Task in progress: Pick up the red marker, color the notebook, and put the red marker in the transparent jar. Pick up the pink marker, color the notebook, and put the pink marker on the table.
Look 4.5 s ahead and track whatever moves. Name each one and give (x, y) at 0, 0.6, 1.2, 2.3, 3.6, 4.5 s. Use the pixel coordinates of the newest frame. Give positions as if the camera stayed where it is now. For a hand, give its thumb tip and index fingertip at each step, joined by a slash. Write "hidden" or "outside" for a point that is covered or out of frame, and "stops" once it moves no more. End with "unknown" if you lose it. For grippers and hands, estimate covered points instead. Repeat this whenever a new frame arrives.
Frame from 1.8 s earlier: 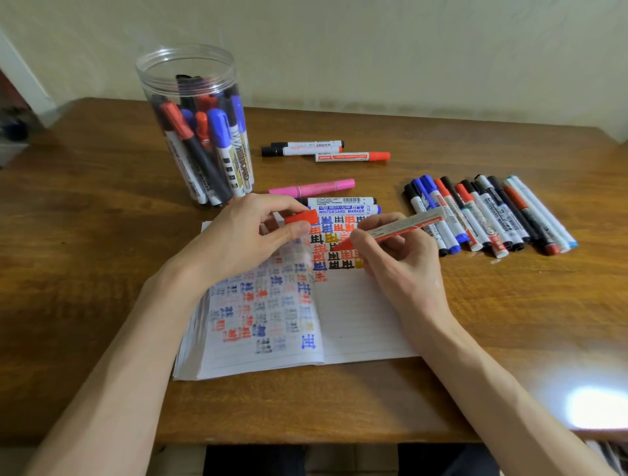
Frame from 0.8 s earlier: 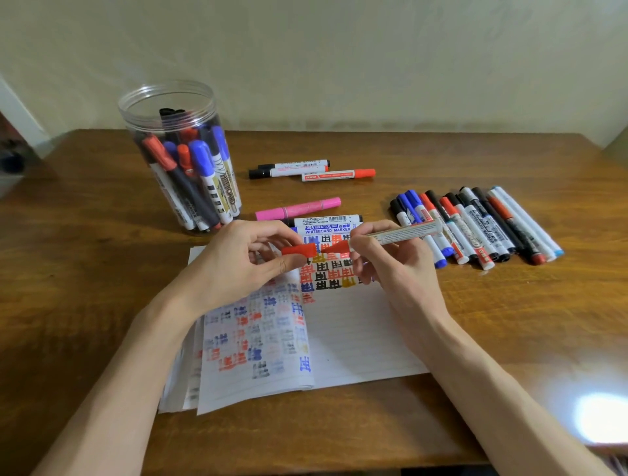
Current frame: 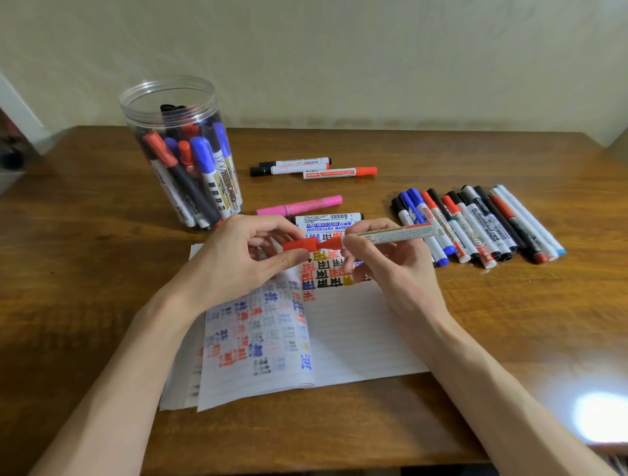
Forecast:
red-capped whiteboard marker with grey printed barrel: (373, 238) (342, 236) (334, 230) (298, 193) (388, 198) hidden
pink marker: (299, 206) (299, 206) (299, 206) (299, 206) (311, 203) (350, 190)
left hand: (308, 255)/(307, 236) (303, 242)/(307, 231) (297, 231)/(300, 222) (273, 182)/(277, 180) (307, 194)/(307, 170) (338, 192)/(345, 175)
right hand: (347, 240)/(347, 240) (354, 227)/(344, 236) (340, 234)/(338, 234) (308, 248)/(308, 215) (375, 202)/(386, 213) (369, 189)/(357, 203)

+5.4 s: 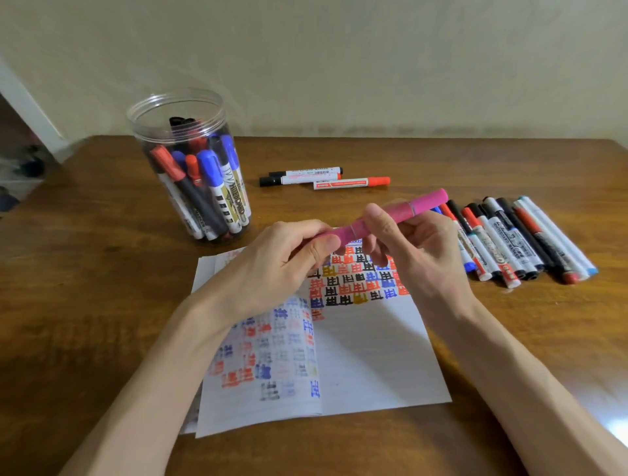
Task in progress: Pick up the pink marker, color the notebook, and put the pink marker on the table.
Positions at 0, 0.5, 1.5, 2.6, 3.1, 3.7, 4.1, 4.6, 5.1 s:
pink marker: (383, 218) (403, 227) (377, 275) (381, 276) (379, 275) (382, 277) (382, 278) (389, 271) (414, 248)
left hand: (338, 238)/(339, 256) (309, 255)/(314, 261) (313, 260)/(315, 254) (309, 263)/(310, 257) (308, 265)/(310, 259) (308, 264)/(310, 258) (308, 265)/(310, 257) (311, 269)/(318, 251) (331, 279)/(330, 256)
right hand: (373, 208)/(361, 236) (384, 226)/(378, 241) (348, 279)/(353, 287) (351, 284)/(357, 289) (351, 286)/(351, 286) (351, 291)/(354, 289) (353, 292)/(357, 290) (359, 282)/(360, 284) (385, 249)/(384, 250)

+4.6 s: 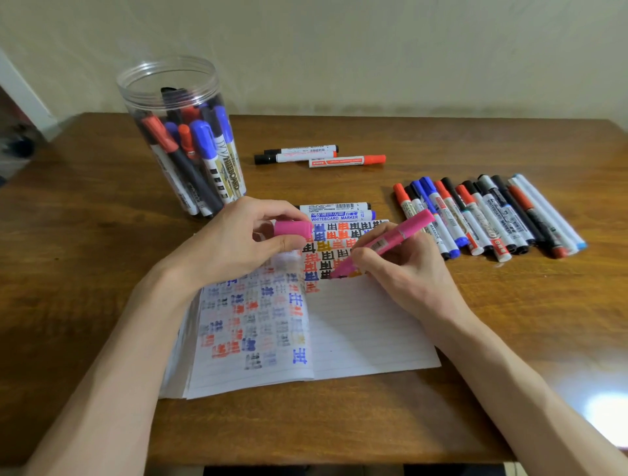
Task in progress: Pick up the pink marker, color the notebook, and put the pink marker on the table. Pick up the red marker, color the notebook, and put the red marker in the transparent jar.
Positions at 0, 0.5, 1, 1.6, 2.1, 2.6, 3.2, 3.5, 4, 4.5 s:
pink marker: (383, 243) (427, 206) (387, 217) (376, 228) (377, 233) (390, 224) (475, 177) (494, 179) (497, 186) (438, 194)
left hand: (306, 242)/(312, 225) (325, 250)/(324, 228) (327, 243)/(325, 226) (328, 236)/(334, 227) (334, 242)/(338, 230) (333, 243)/(339, 215) (337, 224)/(337, 162) (331, 235)/(340, 202) (329, 231)/(329, 216) (325, 224)/(327, 211)
right hand: (353, 254)/(354, 256) (379, 221)/(377, 222) (357, 238)/(356, 228) (355, 248)/(352, 237) (357, 247)/(356, 239) (360, 248)/(359, 225) (403, 208)/(408, 204) (438, 183)/(450, 190) (423, 196)/(439, 192) (403, 218)/(423, 221)

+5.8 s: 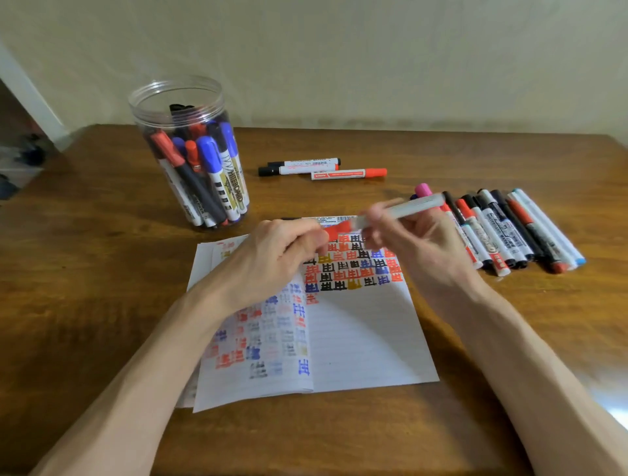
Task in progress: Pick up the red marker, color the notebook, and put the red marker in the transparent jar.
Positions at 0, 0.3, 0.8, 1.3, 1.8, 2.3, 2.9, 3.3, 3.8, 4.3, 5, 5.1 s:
red-capped whiteboard marker with grey printed barrel: (381, 216) (406, 214) (370, 260) (375, 264) (375, 264) (378, 263) (372, 265) (375, 264) (378, 263) (389, 253) (393, 240) (375, 243)
left hand: (321, 232)/(320, 254) (313, 232)/(316, 241) (312, 242)/(310, 239) (312, 244)/(310, 238) (311, 244)/(309, 238) (310, 244)/(309, 239) (312, 244)/(310, 238) (312, 245)/(310, 238) (311, 245)/(309, 238) (312, 247)/(313, 239) (319, 256)/(328, 234) (320, 256)/(329, 237)
right hand: (381, 205)/(371, 226) (385, 211)/(381, 225) (347, 266)/(348, 272) (349, 269)/(349, 271) (347, 269)/(349, 273) (349, 269)/(353, 274) (340, 269)/(343, 270) (347, 267)/(348, 273) (350, 267)/(350, 271) (358, 256)/(358, 262) (371, 237)/(371, 241) (363, 245)/(361, 242)

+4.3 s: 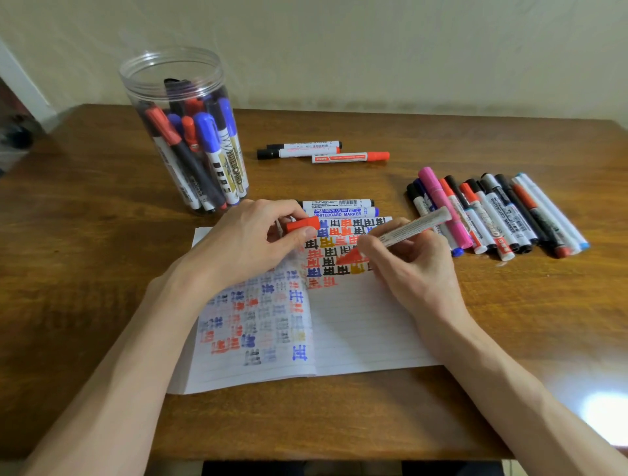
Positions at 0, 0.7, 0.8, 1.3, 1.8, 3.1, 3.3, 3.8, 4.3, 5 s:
red-capped whiteboard marker with grey printed barrel: (394, 236) (397, 223) (379, 226) (366, 240) (364, 234) (159, 95) (174, 139) hidden hidden hidden
left hand: (315, 231)/(315, 222) (322, 239)/(331, 217) (323, 239)/(332, 220) (323, 238)/(335, 219) (332, 229)/(340, 221) (129, 27)/(130, 37) (133, 46)/(142, 84) (160, 75)/(172, 65) (332, 159)/(337, 136) (356, 151)/(348, 146)
right hand: (362, 240)/(363, 246) (376, 220)/(376, 224) (368, 228)/(366, 225) (373, 247)/(365, 240) (373, 242)/(365, 230) (303, 176)/(300, 153) (306, 178)/(302, 155) (345, 172)/(338, 160) (393, 166)/(387, 149) (363, 171)/(370, 146)

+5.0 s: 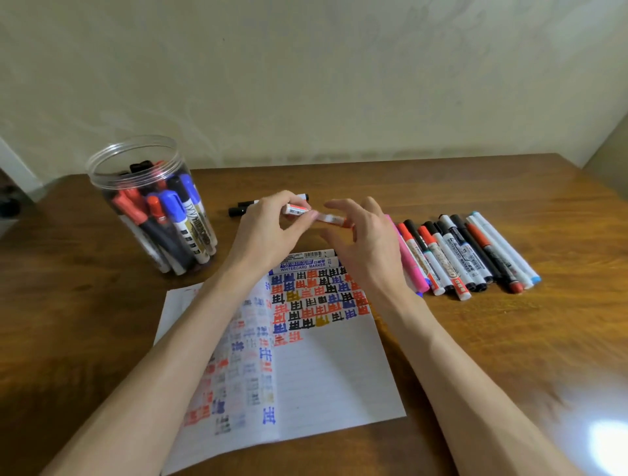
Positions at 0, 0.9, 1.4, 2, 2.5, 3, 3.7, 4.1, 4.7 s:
red-capped white marker with red label: (319, 216) (316, 216) (309, 213) (316, 226) (328, 226) (351, 283) (347, 294) stops
left hand: (313, 208)/(308, 203) (286, 240)/(288, 259) (283, 238)/(295, 258) (285, 253)/(280, 269) (274, 268)/(271, 290) (278, 272)/(284, 279) (280, 296)/(288, 282) stops
right hand: (323, 225)/(328, 201) (293, 224)/(292, 244) (290, 219)/(287, 241) (296, 223)/(299, 249) (311, 223)/(314, 245) (321, 289)/(323, 298) (316, 301)/(318, 307) (319, 297)/(323, 306) (316, 302)/(318, 310)

